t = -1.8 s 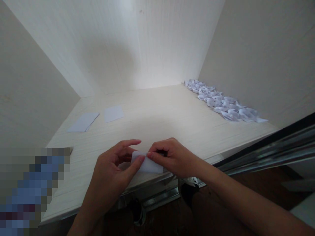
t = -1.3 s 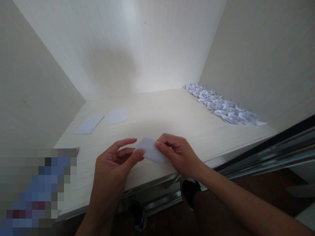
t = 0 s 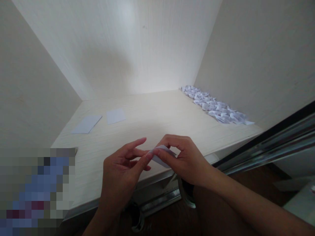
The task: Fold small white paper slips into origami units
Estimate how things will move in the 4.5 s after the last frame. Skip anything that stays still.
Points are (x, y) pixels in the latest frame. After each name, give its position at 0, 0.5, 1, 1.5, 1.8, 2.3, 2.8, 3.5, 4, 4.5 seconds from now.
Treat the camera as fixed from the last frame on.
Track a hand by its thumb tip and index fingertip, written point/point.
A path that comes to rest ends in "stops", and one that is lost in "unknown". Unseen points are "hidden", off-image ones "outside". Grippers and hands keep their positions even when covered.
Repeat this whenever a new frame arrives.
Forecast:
white paper slip: (162, 156) (161, 158) (165, 162) (168, 158) (169, 156) (180, 143) (176, 145) (164, 153) (163, 150) (166, 157)
left hand: (154, 151)/(146, 138) (155, 152)/(146, 136) (160, 158)/(148, 137) (161, 153)/(158, 142) (164, 157)/(161, 147) (166, 159)/(164, 150) (167, 161)/(159, 174) (157, 152)/(152, 146) (157, 154)/(155, 152) (154, 164)/(160, 159)
right hand: (154, 149)/(156, 157) (155, 145)/(154, 154) (153, 155)/(155, 160) (159, 146)/(159, 152) (161, 143)/(161, 149) (177, 127)/(179, 134) (172, 129)/(174, 135) (160, 168)/(162, 158) (177, 152)/(164, 151) (179, 158)/(168, 161)

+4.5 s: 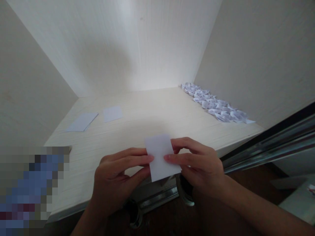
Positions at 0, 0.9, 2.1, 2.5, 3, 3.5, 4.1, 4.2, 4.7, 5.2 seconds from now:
white paper slip: (162, 157) (155, 150) (156, 154) (155, 155) (156, 157) (156, 156) (156, 157) (156, 157) (156, 157) (157, 172)
left hand: (149, 165)/(155, 160) (150, 157)/(146, 142) (150, 153)/(149, 148) (151, 152)/(148, 147) (152, 153)/(148, 149) (151, 151)/(149, 149) (150, 150)/(149, 150) (151, 150)/(149, 148) (151, 150)/(151, 154) (157, 159)/(156, 168)
right hand: (175, 159)/(163, 162) (157, 155)/(165, 162) (155, 152)/(157, 144) (155, 152)/(158, 147) (156, 151)/(157, 146) (157, 151)/(158, 155) (156, 152)/(158, 157) (157, 152)/(159, 158) (157, 152)/(160, 158) (154, 164)/(156, 172)

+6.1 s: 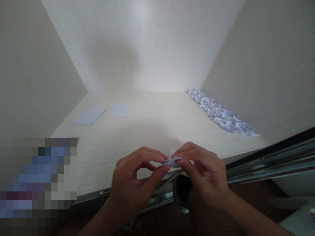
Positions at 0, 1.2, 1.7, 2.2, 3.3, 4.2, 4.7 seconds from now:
white paper slip: (172, 162) (171, 164) (170, 169) (175, 174) (168, 161) (173, 166) (185, 144)
left hand: (166, 166)/(168, 165) (161, 159)/(158, 152) (158, 164)/(155, 167) (164, 165)/(160, 167) (164, 156)/(160, 150) (169, 161)/(168, 149) (168, 163)/(167, 147)
right hand: (177, 161)/(174, 163) (173, 161)/(172, 166) (181, 148)/(181, 155) (167, 164)/(171, 172) (167, 149)/(168, 160) (166, 156)/(167, 164) (184, 136)/(184, 144)

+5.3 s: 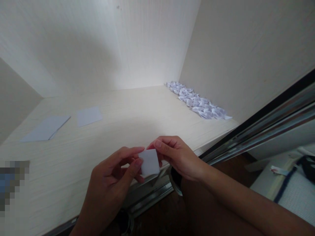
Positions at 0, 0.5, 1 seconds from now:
white paper slip: (149, 162) (148, 162) (141, 160)
left hand: (142, 157)/(145, 151) (140, 157)/(142, 151) (142, 158)/(135, 155)
right hand: (152, 142)/(150, 154) (150, 149)/(149, 143) (147, 158)/(147, 162)

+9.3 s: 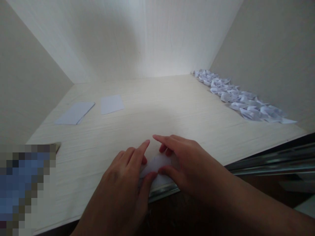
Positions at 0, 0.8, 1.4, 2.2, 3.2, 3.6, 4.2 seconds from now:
white paper slip: (158, 168) (157, 162) (153, 160) (152, 162) (153, 161) (154, 161) (150, 161)
left hand: (148, 168)/(150, 149) (149, 168)/(156, 162) (143, 166)/(153, 160) (141, 163)/(154, 155) (143, 175)/(159, 162) (142, 170)/(159, 160) (156, 184)/(155, 165)
right hand: (162, 164)/(150, 137) (157, 152)/(156, 146) (155, 145)/(150, 143) (156, 150)/(152, 154) (160, 161)/(151, 167) (160, 160)/(150, 166) (156, 164)/(150, 170)

